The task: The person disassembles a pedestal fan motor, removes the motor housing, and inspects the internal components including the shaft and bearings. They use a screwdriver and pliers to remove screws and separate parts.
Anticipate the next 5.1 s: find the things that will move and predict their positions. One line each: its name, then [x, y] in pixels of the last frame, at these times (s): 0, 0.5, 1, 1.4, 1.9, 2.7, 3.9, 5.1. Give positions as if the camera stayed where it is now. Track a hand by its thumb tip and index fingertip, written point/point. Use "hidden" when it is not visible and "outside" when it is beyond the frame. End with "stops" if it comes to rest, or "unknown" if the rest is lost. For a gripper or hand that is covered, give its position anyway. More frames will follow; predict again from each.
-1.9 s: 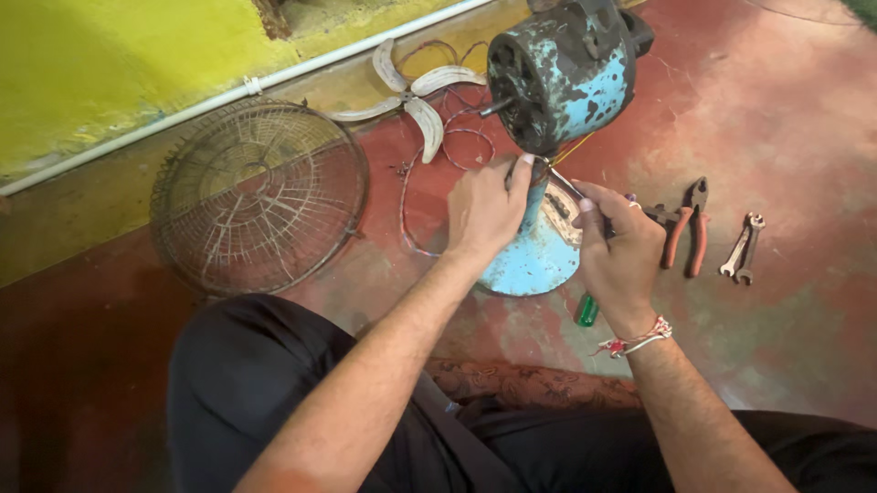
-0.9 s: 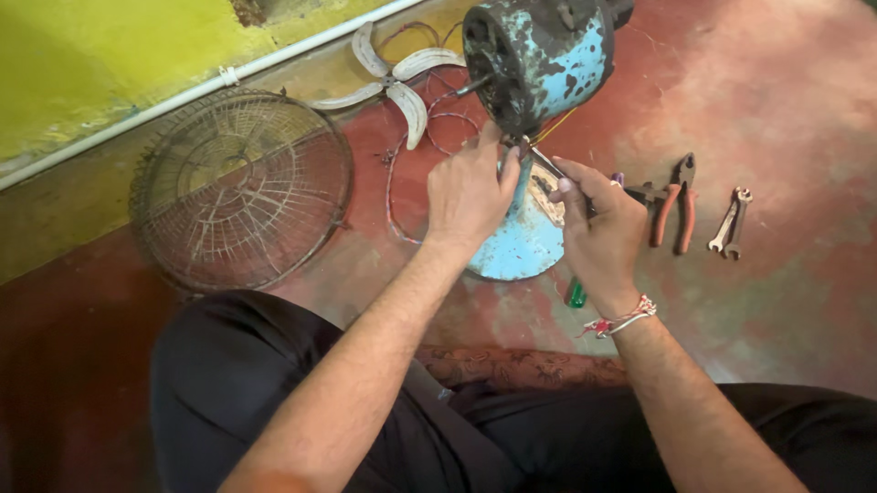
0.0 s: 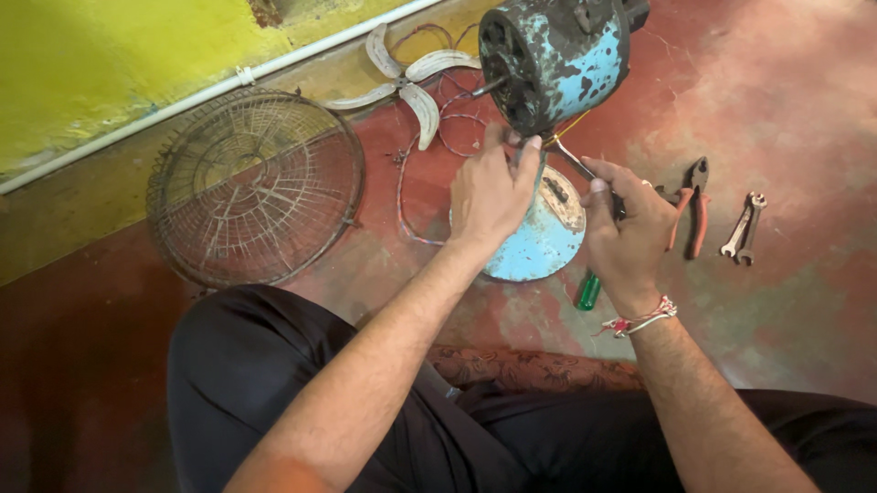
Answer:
chipped blue fan motor head: [556, 58] [556, 58] [556, 58] [556, 58] [556, 58] [556, 58] [556, 58] [563, 30]
silver open-ended wrench: [584, 168] [579, 168] [573, 219] [497, 270] [480, 284] [471, 276] [480, 290] [480, 290]
small metal nut: [532, 141] [524, 142] [444, 166] hidden hidden hidden hidden hidden
left hand: [530, 146]/[511, 148] [519, 133]/[530, 167] [463, 163]/[457, 170] [472, 216]/[450, 211] [422, 184]/[411, 183] [405, 158]/[399, 158] [522, 186]/[518, 147] [507, 82]/[500, 44]
right hand: [598, 181]/[591, 162] [596, 183]/[588, 163] [583, 218]/[576, 211] [513, 279]/[497, 264] [487, 295]/[492, 281] [480, 262]/[475, 247] [563, 179]/[573, 134] [543, 85]/outside

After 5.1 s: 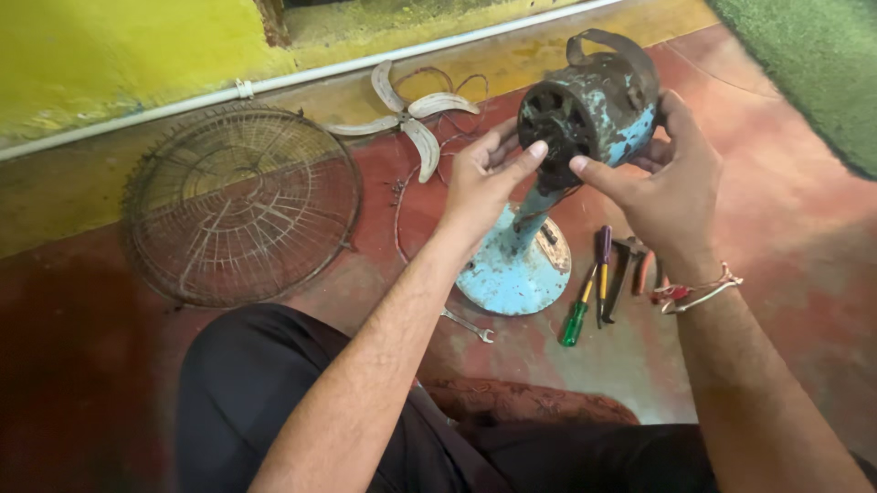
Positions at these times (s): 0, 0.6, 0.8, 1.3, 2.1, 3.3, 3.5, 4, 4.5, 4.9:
chipped blue fan motor head: [592, 115] [594, 119] [598, 121] [607, 115] [604, 129] stops
left hand: [540, 150]/[531, 115] [540, 156]/[533, 127] [560, 145]/[543, 121] [622, 175]/[583, 64] [623, 182]/[584, 78] [621, 186]/[587, 85] [622, 185]/[584, 82] [622, 186]/[587, 88] [619, 188]/[589, 85] [624, 183]/[587, 80]
right hand: [580, 160]/[634, 90] [593, 168]/[637, 85] [599, 177]/[646, 98] [567, 196]/[571, 178] [568, 169]/[559, 143] [555, 175]/[568, 144] [542, 180]/[541, 143] [556, 169]/[566, 138] [543, 187]/[536, 151] [551, 178]/[566, 154]

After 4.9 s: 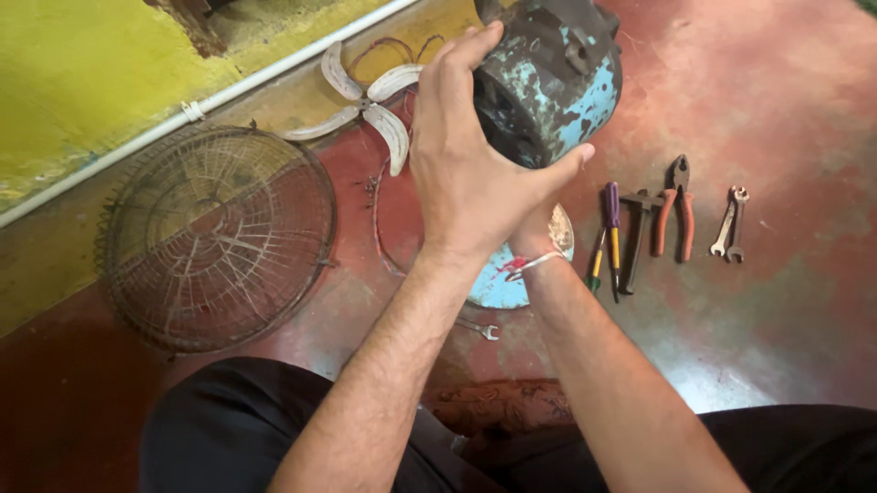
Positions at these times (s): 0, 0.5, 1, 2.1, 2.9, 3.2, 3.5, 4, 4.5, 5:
left hand: [577, 151]/[490, 30] [576, 150]/[496, 39] [570, 152]/[492, 29] [576, 157]/[500, 27] [570, 157]/[495, 25] [566, 166]/[505, 25] [569, 169]/[509, 21] [569, 162]/[490, 15] [568, 157]/[499, 18] [577, 153]/[504, 18]
right hand: [508, 148]/[523, 113] [531, 169]/[546, 166] [530, 175]/[541, 167] [523, 168]/[537, 134] [517, 176]/[536, 138] [533, 176]/[544, 174] [528, 175]/[528, 161] [522, 167]/[522, 135] [519, 167]/[538, 154] [523, 167]/[547, 141]

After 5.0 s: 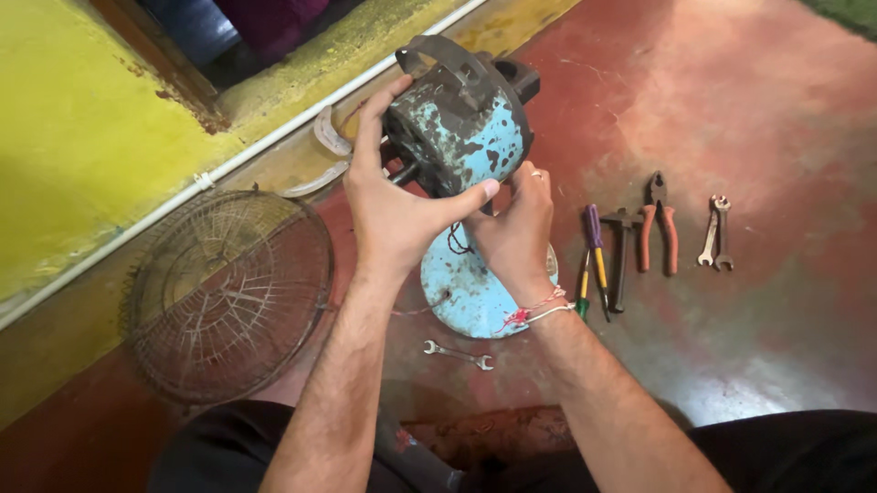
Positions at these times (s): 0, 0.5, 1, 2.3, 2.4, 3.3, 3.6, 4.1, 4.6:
right hand: [472, 198]/[490, 172] [467, 200]/[479, 165] [470, 195]/[487, 164] [469, 201]/[485, 165] [467, 206]/[470, 173] [468, 189]/[478, 155] [466, 205]/[474, 173] [465, 207]/[466, 175] [450, 206]/[460, 170]

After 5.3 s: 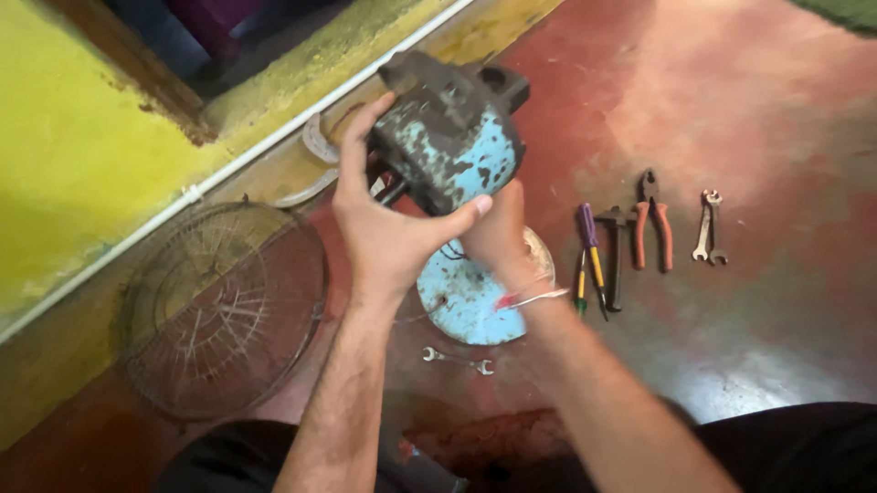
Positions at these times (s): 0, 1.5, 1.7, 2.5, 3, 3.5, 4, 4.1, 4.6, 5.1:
right hand: [442, 185]/[445, 157] [445, 188]/[450, 164] [454, 185]/[469, 161] [441, 223]/[434, 181] [438, 226]/[431, 191] [442, 227]/[435, 188] [438, 214]/[446, 182] [440, 228]/[439, 187] [441, 228]/[442, 190] [446, 197]/[469, 163]

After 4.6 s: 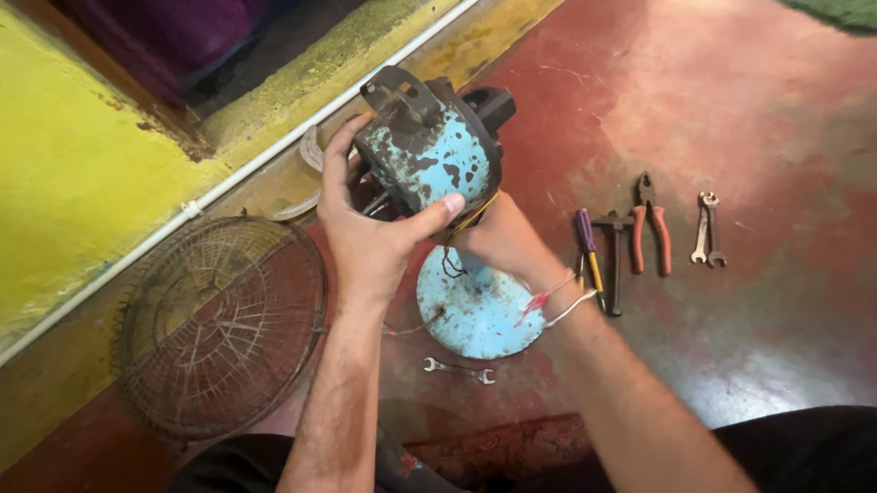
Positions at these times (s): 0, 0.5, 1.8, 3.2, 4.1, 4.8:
right hand: [428, 235]/[429, 197] [432, 204]/[453, 170] [431, 236]/[425, 191] [433, 196]/[464, 166] [428, 212]/[430, 172] [442, 200]/[456, 177]

